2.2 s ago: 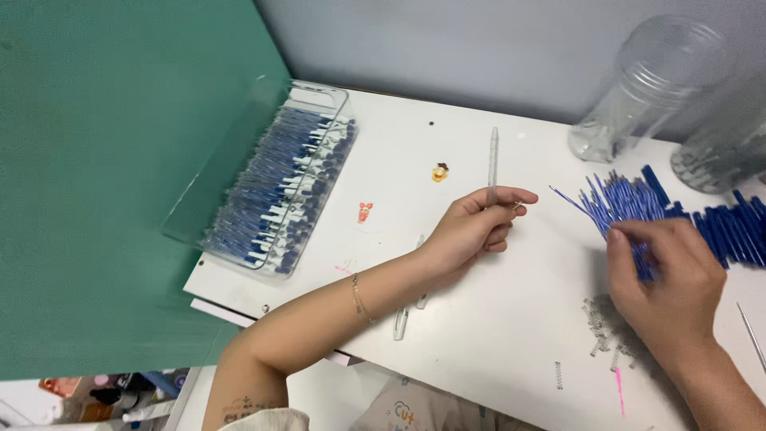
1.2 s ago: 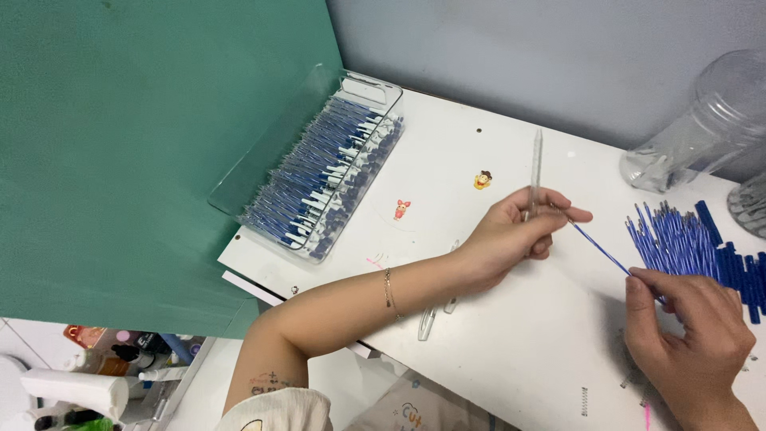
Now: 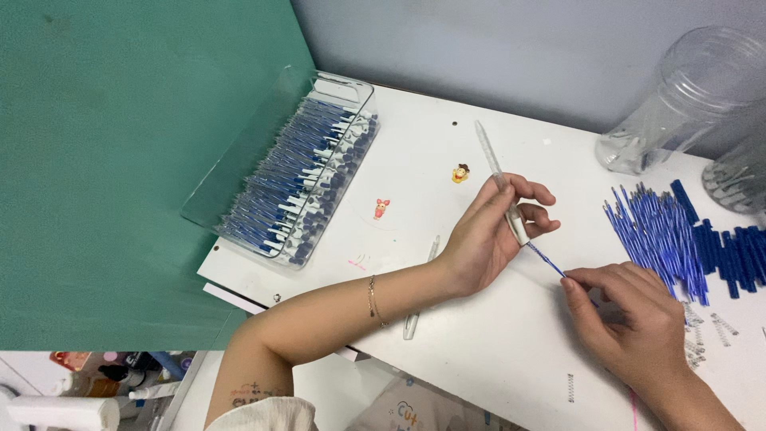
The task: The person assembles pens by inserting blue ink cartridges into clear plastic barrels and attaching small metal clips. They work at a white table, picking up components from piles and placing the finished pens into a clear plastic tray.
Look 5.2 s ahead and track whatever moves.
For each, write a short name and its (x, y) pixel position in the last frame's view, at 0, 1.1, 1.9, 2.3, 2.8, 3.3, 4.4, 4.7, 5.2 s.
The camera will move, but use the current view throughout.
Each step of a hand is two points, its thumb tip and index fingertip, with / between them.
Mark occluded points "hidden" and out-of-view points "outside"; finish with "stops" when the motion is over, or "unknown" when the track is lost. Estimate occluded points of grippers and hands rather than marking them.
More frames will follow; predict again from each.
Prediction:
clear pen barrel: (502, 183) (565, 291) (558, 268) (559, 269) (560, 268) (553, 259) (561, 283) (570, 284) (570, 280)
thin blue ink cartridge: (559, 272) (576, 283) (561, 266) (561, 267) (564, 265) hidden hidden hidden hidden
dark blue pen plunger: hidden hidden hidden hidden outside (688, 291) (607, 268) (619, 263) (612, 260)
left hand: (511, 185)/(527, 197) (567, 292)/(598, 288) (559, 274)/(583, 269) (559, 276)/(582, 273) (563, 272)/(589, 266) (565, 268)/(588, 254) (579, 293)/(565, 283) (585, 299)/(565, 286) (588, 297)/(551, 284)
right hand: (568, 283)/(569, 284) (642, 269)/(630, 259) outside (763, 233)/outside outside (671, 291)/(653, 279) (596, 279)/(620, 254) (602, 270)/(635, 243) (596, 254)/(595, 244)

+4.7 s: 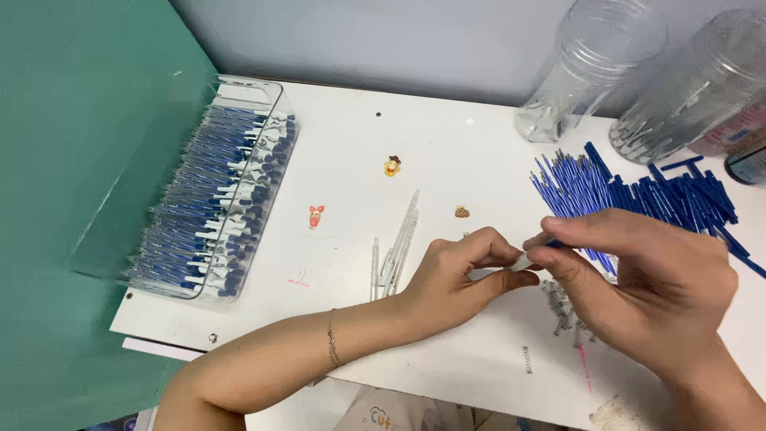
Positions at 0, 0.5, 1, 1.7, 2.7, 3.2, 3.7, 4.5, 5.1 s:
clear pen barrel: (511, 267) (511, 263) (517, 267) (170, 182) hidden hidden hidden hidden hidden
clear pen barrel: (396, 243) (396, 243) (396, 243) (396, 243) (396, 243) hidden hidden hidden (449, 280)
dark blue pen plunger: (552, 243) (545, 240) (540, 236) (219, 177) hidden hidden hidden hidden hidden
left hand: (528, 280)/(507, 270) (529, 277)/(494, 272) (533, 288)/(512, 279) (153, 194)/(160, 189) (295, 190)/(306, 172) (410, 200)/(394, 206) (418, 161)/(412, 150) (461, 208)/(459, 209) (529, 352)/(532, 343)
right hand: (538, 252)/(563, 221) (529, 238)/(527, 227) (542, 227)/(529, 228) (591, 188)/(581, 182) (732, 243)/(722, 228) (754, 285)/(752, 283) (755, 252)/(739, 227) (611, 210)/(616, 214) (633, 213)/(633, 217)

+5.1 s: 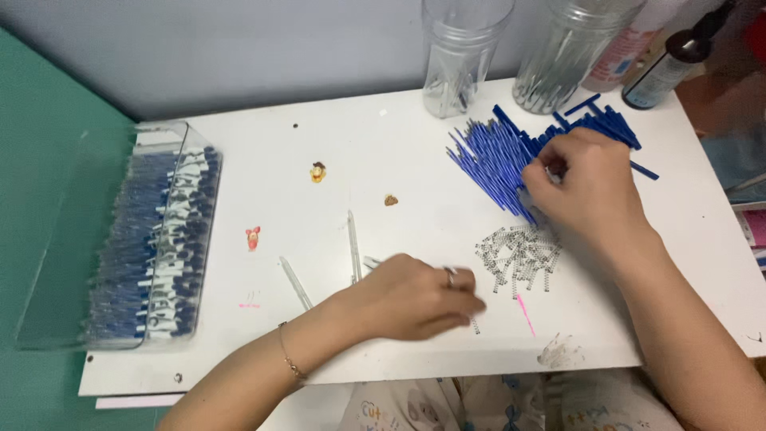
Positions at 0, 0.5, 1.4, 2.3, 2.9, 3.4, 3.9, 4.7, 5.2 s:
clear pen barrel: (389, 269) (374, 212) (393, 220) (357, 213) (440, 200) (440, 208) (442, 206) (443, 235) (465, 252)
thin blue ink cartridge: hidden (473, 207) (468, 211) (446, 237) (448, 197) (441, 208) (443, 206) hidden hidden
dark blue pen plunger: hidden hidden hidden hidden (664, 189) (664, 189) (636, 190) (570, 184) hidden
small metal spring: hidden (404, 198) (420, 209) hidden hidden hidden hidden hidden hidden
left hand: (468, 318)/(473, 309) (379, 199)/(389, 195) (394, 206)/(404, 206) (287, 173)/(314, 175) (397, 205)/(414, 201) (424, 232)/(439, 226) (429, 234)/(437, 228) (450, 257)/(447, 245) (470, 271)/(482, 256)
right hand: (538, 166)/(541, 170) (493, 206)/(489, 207) (486, 220)/(485, 211) (455, 238)/(454, 237) (528, 175)/(508, 176) (631, 145)/(620, 153) (622, 196)/(652, 199) (554, 174)/(538, 172) (548, 209)/(526, 178)

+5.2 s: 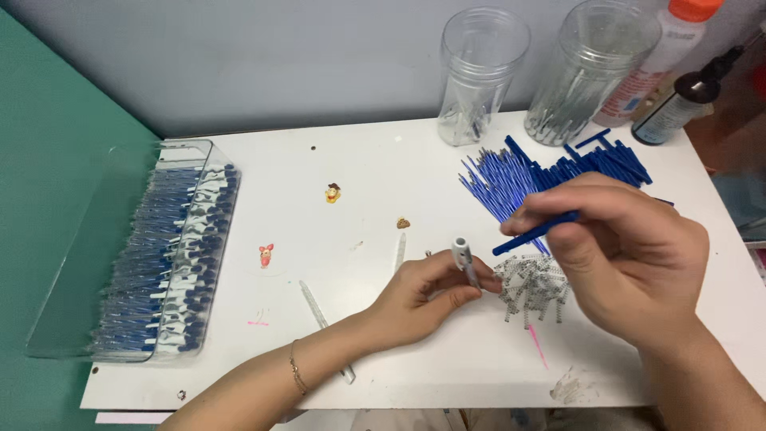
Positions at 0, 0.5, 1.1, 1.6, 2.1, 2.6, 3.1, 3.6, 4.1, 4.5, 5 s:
clear pen barrel: (472, 273) (469, 270) (475, 270) (475, 267) (458, 271) (464, 267) (462, 255) (106, 234) (120, 272) hidden hidden
clear pen barrel: (400, 254) (400, 254) (400, 254) (400, 254) (400, 254) (400, 254) (400, 254) (400, 254) (400, 254) (400, 254) (431, 277)
dark blue pen plunger: (535, 232) (356, 226) (379, 193) (409, 205) (412, 230) (409, 211) (435, 210) (152, 206) hidden hidden hidden
left hand: (476, 291)/(488, 277) (470, 285)/(486, 276) (473, 287)/(491, 265) (472, 286)/(487, 266) (464, 276)/(476, 254) (465, 277)/(478, 260) (462, 278)/(480, 256) (82, 259)/(103, 228) (88, 308)/(130, 273) (157, 286)/(184, 279) (433, 283)/(434, 273)
right hand: (554, 231)/(533, 201) (486, 225)/(484, 197) (521, 184)/(517, 172) (480, 212)/(479, 210) (480, 240)/(484, 235) (471, 228)/(472, 211) (477, 217)/(462, 207) (465, 222)/(470, 175) (452, 238)/(440, 207) (492, 206)/(487, 205) (502, 205)/(508, 203)

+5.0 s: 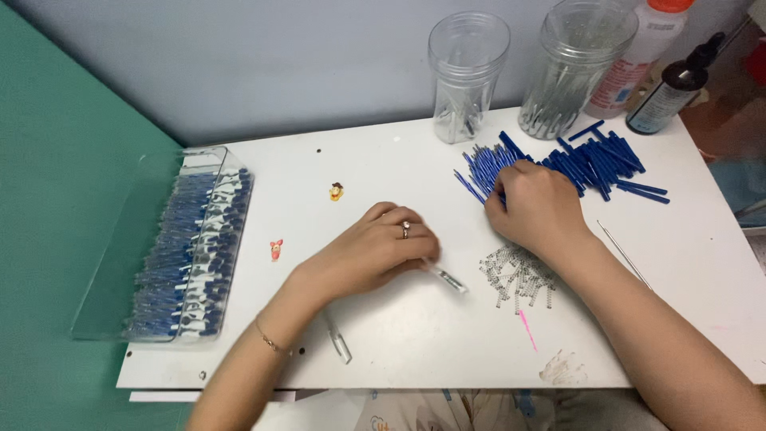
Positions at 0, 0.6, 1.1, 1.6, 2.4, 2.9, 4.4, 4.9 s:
clear pen barrel: (425, 263) (390, 211) (471, 289) (461, 274) (404, 221) (405, 220) (421, 249) (406, 230)
thin blue ink cartridge: hidden (457, 195) (465, 165) (464, 171) (449, 211) (446, 214) (454, 204) (462, 207)
left hand: (428, 270)/(429, 261) (391, 214)/(393, 207) (472, 280)/(485, 276) (462, 274)/(460, 268) (416, 224)/(421, 222) (414, 222)/(420, 222) (425, 253)/(423, 248) (410, 238)/(414, 229)
right hand: (498, 197)/(504, 195) (464, 191)/(459, 190) (486, 169)/(468, 162) (480, 175)/(462, 168) (454, 205)/(451, 208) (456, 207)/(449, 213) (457, 204)/(454, 203) (468, 205)/(467, 206)

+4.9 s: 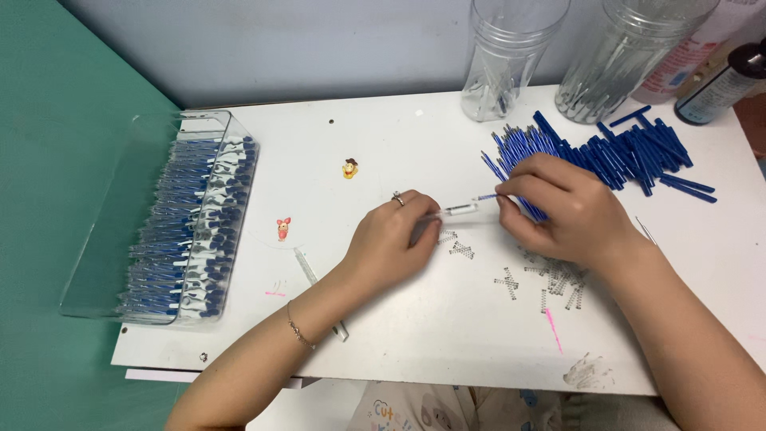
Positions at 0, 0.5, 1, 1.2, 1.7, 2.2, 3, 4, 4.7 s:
clear pen barrel: (429, 217) (428, 211) (432, 206) (433, 204) (442, 206) (452, 226) (452, 259) hidden hidden
dark blue pen plunger: (691, 192) (691, 192) (691, 192) (688, 196) (684, 202) (687, 185) (488, 220) (444, 244) hidden
left hand: (431, 225)/(436, 216) (431, 220)/(434, 212) (451, 230)/(467, 223) (437, 213)/(454, 200) (435, 214)/(461, 207) (450, 230)/(470, 218) (471, 269)/(463, 255) (469, 264)/(466, 252) (465, 263)/(456, 249)
right hand: (501, 194)/(501, 195) (499, 191)/(502, 195) (482, 274)/(439, 248) (594, 199)/(595, 206) (694, 210)/(698, 201) (651, 185)/(659, 183) (500, 218)/(479, 192) (447, 246)/(426, 226) (445, 244)/(430, 230)

